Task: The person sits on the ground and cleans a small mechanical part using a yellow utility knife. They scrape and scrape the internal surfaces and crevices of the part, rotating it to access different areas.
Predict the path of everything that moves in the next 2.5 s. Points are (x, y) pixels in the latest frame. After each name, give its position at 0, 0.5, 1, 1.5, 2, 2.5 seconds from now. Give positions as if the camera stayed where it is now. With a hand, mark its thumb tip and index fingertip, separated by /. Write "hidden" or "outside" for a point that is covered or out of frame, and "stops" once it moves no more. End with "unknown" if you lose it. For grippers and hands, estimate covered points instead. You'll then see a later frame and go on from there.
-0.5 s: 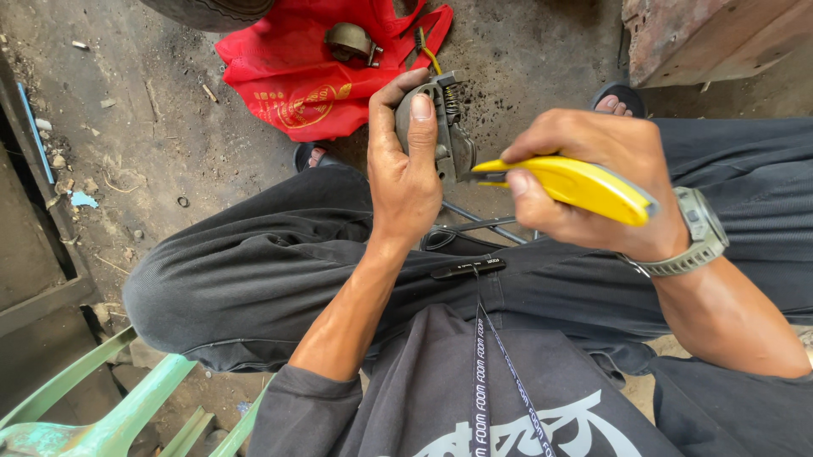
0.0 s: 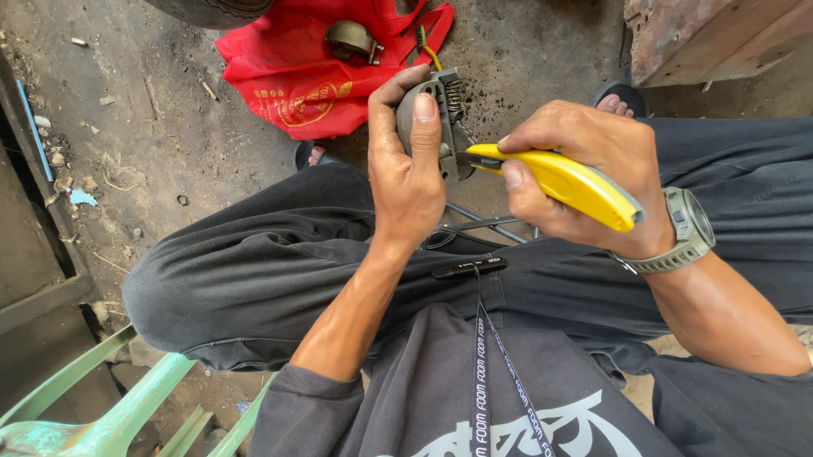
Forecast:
gray metal mechanical part with spring: (437, 123) (433, 128) (428, 125) (426, 121) (418, 123) (420, 125)
yellow utility knife: (556, 179) (652, 181) (561, 209) (558, 195) (566, 197) (559, 211)
left hand: (422, 104)/(421, 73) (394, 107)/(416, 73) (403, 114)/(404, 73) (407, 117)/(397, 77) (395, 131)/(375, 66) (403, 123)/(386, 67)
right hand: (504, 162)/(507, 148) (589, 156)/(595, 140) (504, 191)/(506, 174) (486, 181)/(513, 155) (495, 171)/(489, 158) (489, 175)/(478, 166)

